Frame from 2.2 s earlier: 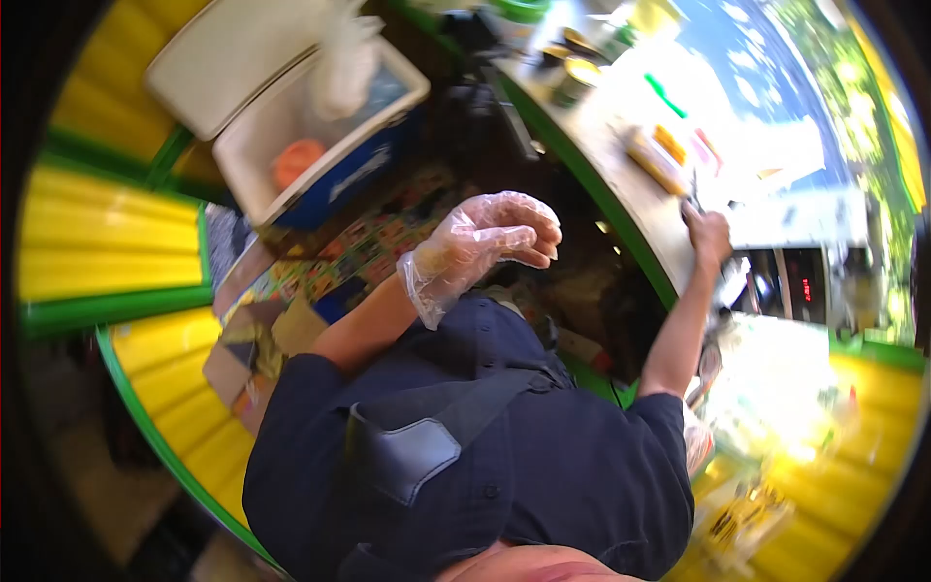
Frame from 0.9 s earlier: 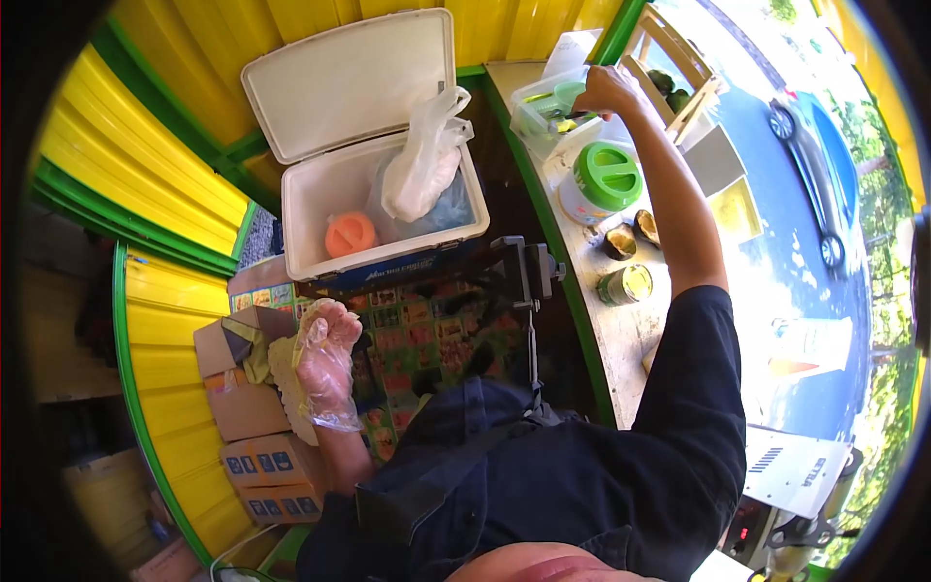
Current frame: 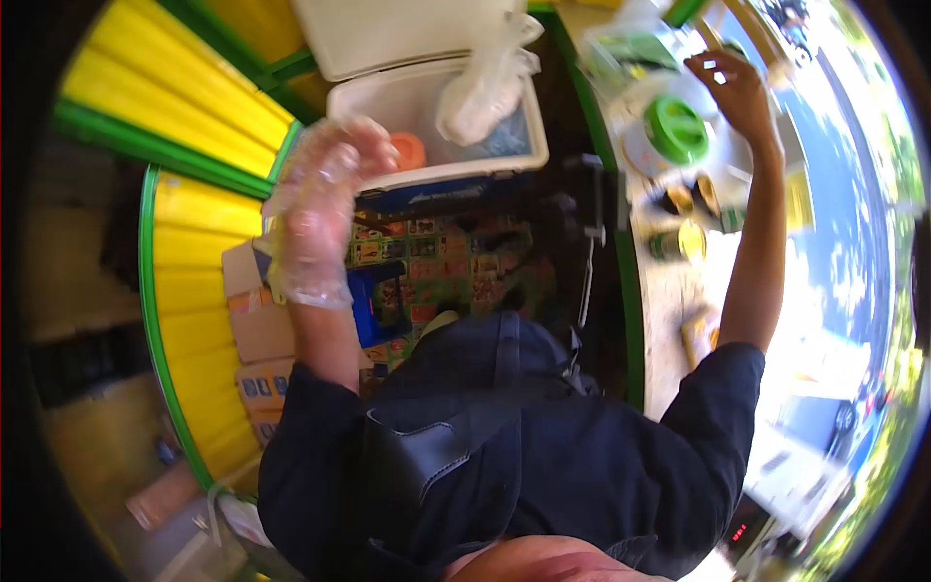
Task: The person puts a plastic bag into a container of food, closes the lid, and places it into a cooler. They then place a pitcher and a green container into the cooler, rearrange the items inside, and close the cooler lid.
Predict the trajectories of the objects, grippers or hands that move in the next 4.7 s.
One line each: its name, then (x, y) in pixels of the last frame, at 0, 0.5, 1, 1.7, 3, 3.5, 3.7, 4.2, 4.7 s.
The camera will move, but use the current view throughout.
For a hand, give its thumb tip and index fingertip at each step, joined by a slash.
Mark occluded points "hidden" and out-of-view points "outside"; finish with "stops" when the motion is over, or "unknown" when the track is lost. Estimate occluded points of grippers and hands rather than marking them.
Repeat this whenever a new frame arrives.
clear plastic glove: (320, 211) (540, 464) (700, 381) (744, 334) (746, 317) (749, 333) (748, 336) (745, 341) (755, 365)
left hand: (341, 155)/(360, 128) (549, 501)/(595, 484) (704, 386)/(714, 375) (750, 359)/(752, 347) (755, 339)/(756, 328) (756, 355)/(760, 347) (753, 358)/(758, 350) (752, 365)/(756, 356) (740, 360)/(747, 349)
right hand: (690, 65)/(697, 62) (772, 453)/(783, 441) (671, 418)/(693, 423) (753, 384)/(754, 391) (764, 403)/(776, 401) (776, 511)/(799, 511) (762, 553)/(776, 568) outside (768, 411)/(803, 405)

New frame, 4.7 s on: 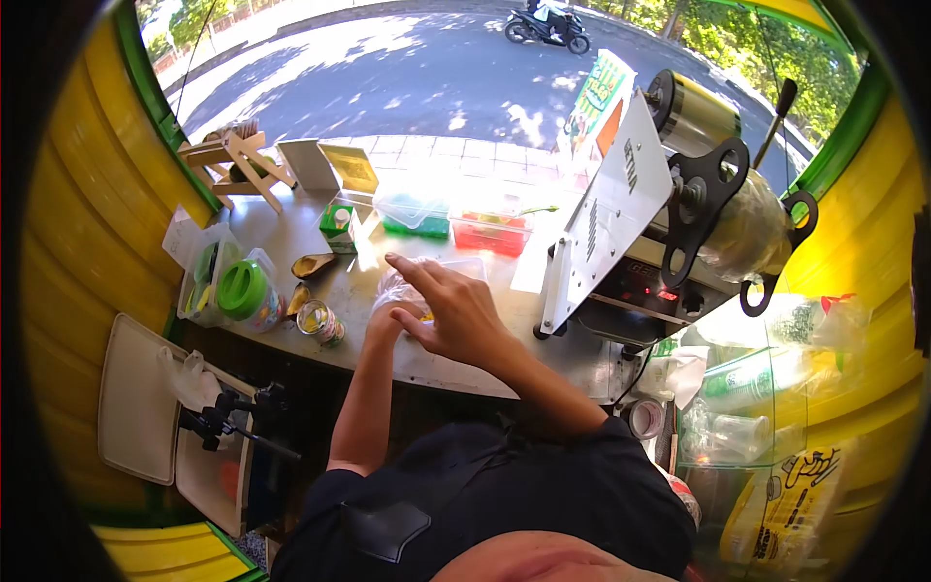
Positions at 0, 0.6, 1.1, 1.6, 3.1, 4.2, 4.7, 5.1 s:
clear plastic glove: (399, 291) (394, 298) (408, 288) (406, 293) (405, 299) (412, 281) (426, 279) (429, 282)
left hand: (434, 284)/(433, 268) (432, 304)/(429, 277) (432, 318)/(435, 288) (433, 300)/(432, 290) (436, 312)/(442, 287) (426, 300)/(428, 297) (443, 305)/(444, 300) (444, 317)/(442, 308)
right hand: (405, 305)/(395, 256) (405, 305)/(384, 269) (425, 276)/(413, 253) (426, 294)/(431, 255) (414, 291)/(397, 264) (424, 277)/(419, 263) (434, 277)/(440, 256) (437, 278)/(442, 259)

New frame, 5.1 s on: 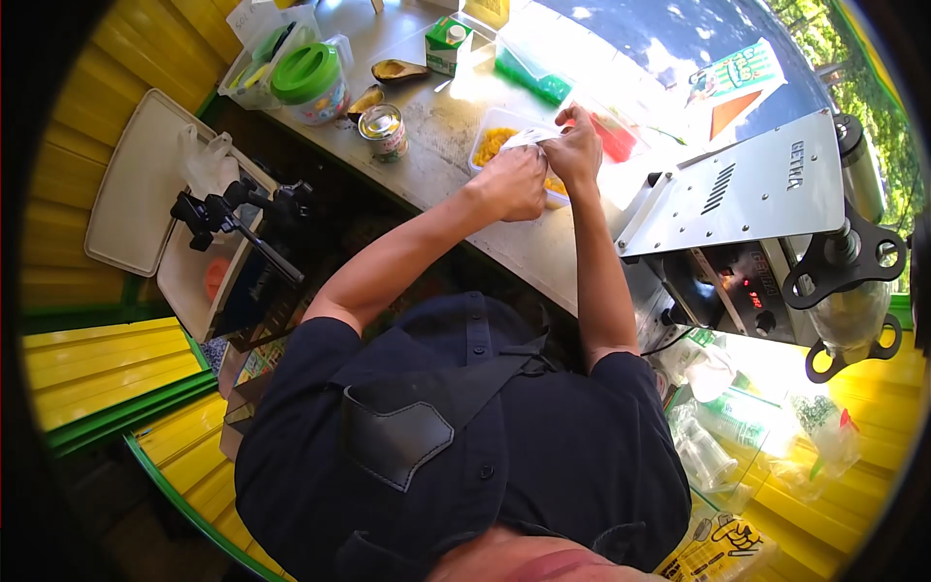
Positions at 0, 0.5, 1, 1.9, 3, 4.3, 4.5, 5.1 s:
clear plastic glove: (534, 140) (542, 147) (540, 145) (543, 148) (550, 164) (529, 144) (525, 156) (542, 150)
left hand: (534, 184)/(534, 173) (546, 214)/(560, 184) (521, 147)/(512, 137) (522, 152)/(513, 147) (528, 153)/(520, 149) (507, 129)/(506, 123) (510, 137)/(505, 130) (510, 139)/(513, 129)
right hand: (544, 140)/(559, 124) (555, 139)/(571, 130) (539, 158)/(558, 129) (555, 160)/(567, 131) (568, 158)/(581, 143) (566, 158)/(578, 143) (549, 173)/(562, 146) (567, 170)/(575, 153)

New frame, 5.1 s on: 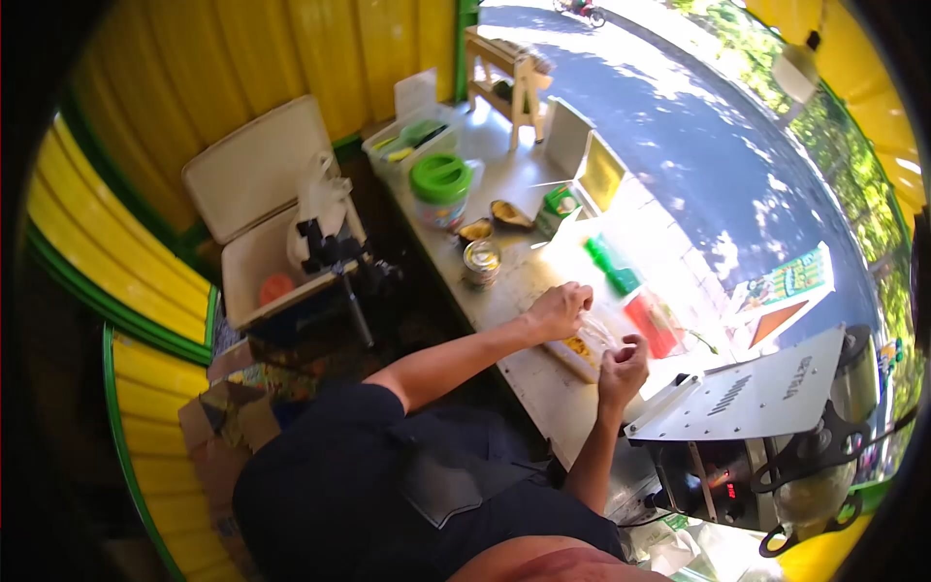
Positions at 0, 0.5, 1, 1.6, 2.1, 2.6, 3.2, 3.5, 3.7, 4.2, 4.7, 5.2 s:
translucent container lid: (621, 255) (621, 255) (621, 255) (621, 255) (621, 255) (621, 255) (626, 248) (623, 248) (634, 245) (613, 320) (589, 332) (598, 333)
clear plastic glove: (599, 332) (602, 335) (598, 334) (535, 126) hidden hidden hidden hidden hidden hidden hidden hidden
left hand: (579, 314)/(584, 307) (585, 316)/(586, 313) (586, 316)/(585, 308) (508, 92)/(509, 90) (406, 124)/(394, 127) (599, 208)/(602, 201) (611, 248)/(619, 245) (612, 242)/(614, 241) (633, 221)/(632, 218) (597, 280)/(592, 277) (562, 299)/(552, 285) (560, 306)/(548, 303)
right hand: (612, 354)/(623, 342) (617, 359)/(625, 344) (610, 356)/(623, 344) (628, 374)/(640, 364) (630, 373)/(640, 364) (642, 287)/(655, 277) (661, 334)/(673, 330) (654, 332)/(666, 327) (662, 334)/(674, 330) (650, 351)/(660, 345) (633, 350)/(640, 346) (633, 349)/(636, 351)

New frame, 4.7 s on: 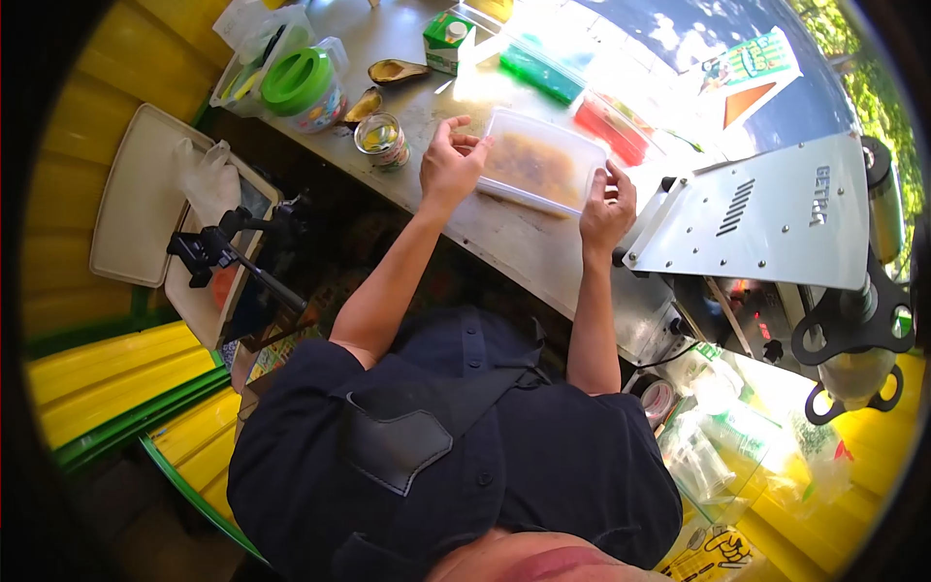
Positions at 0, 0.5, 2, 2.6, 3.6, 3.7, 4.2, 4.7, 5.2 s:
plastic container of yellow fruit: (534, 172) (534, 172) (516, 182) (432, 323) (279, 373) (265, 372) (235, 359) (218, 351) (158, 316)
translucent container lid: (541, 160) (542, 162) (526, 166) (469, 292) (301, 370) (285, 370) (250, 358) (230, 351) (161, 313)
pitcher with orange lid: (224, 287) (224, 287) (224, 287) (224, 287) (241, 285) (243, 285) (243, 285) (225, 277) (159, 263)
left hand: (489, 139)/(471, 128) (491, 149)/(477, 149) (320, 328)/(323, 323) (189, 327)/(180, 319) (219, 289)/(219, 281) (221, 289)/(222, 282) (223, 303)/(224, 294) (207, 300)/(208, 291) (151, 298)/(153, 292)
right hand: (601, 171)/(608, 163) (601, 168)/(606, 168) (525, 209)/(524, 104) (459, 329)/(465, 220) (305, 409)/(310, 336) (289, 408)/(295, 338) (261, 396)/(255, 325) (244, 387)/(234, 315) (182, 332)/(156, 278)

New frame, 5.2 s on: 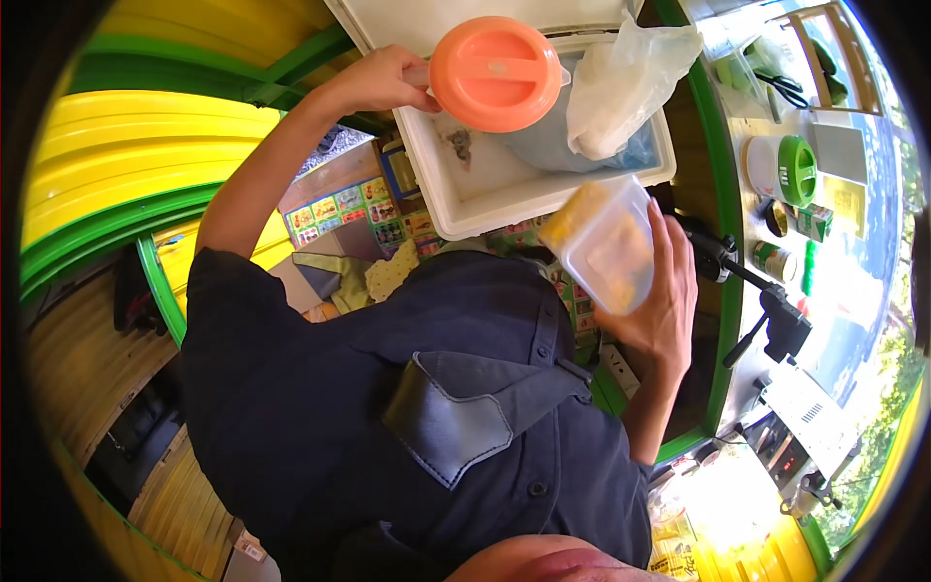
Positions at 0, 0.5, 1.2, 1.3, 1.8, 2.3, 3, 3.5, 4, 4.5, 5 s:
plastic container of yellow fruit: (595, 243) (546, 130) (486, 147) (486, 147) (484, 156) (481, 166) (487, 176) stops
translucent container lid: (611, 249) (546, 125) (488, 141) (487, 142) (486, 152) (482, 164) (489, 173) stops
pitcher with orange lid: (495, 76) (440, 59) (413, 42) (417, 46) (446, 68) (484, 84) (490, 109) (490, 109) (492, 110) (504, 111) (500, 112)
white plastic bag: (623, 87) (623, 87) (623, 87) (623, 87) (623, 87) (623, 87) (623, 87) (612, 97) (636, 98) (611, 90) (616, 112)
left hand: (434, 111)/(423, 95) (377, 112)/(362, 105) (352, 106)/(326, 102) (362, 109)/(329, 106) (403, 119)/(373, 119) (443, 124)/(438, 121) (470, 136)/(467, 132) (454, 136)/(439, 112) (476, 133)/(463, 110) (526, 165)/(517, 143) (500, 137)/(490, 124)
right hand: (613, 296)/(658, 204) (553, 175)/(583, 85) (474, 173)/(481, 108) (472, 171)/(481, 108) (456, 175)/(487, 118) (488, 193)/(505, 163) (618, 163)/(639, 153) (619, 75)/(659, 87) (647, 100)/(653, 100) (617, 60)/(656, 65) (658, 128)/(666, 126)

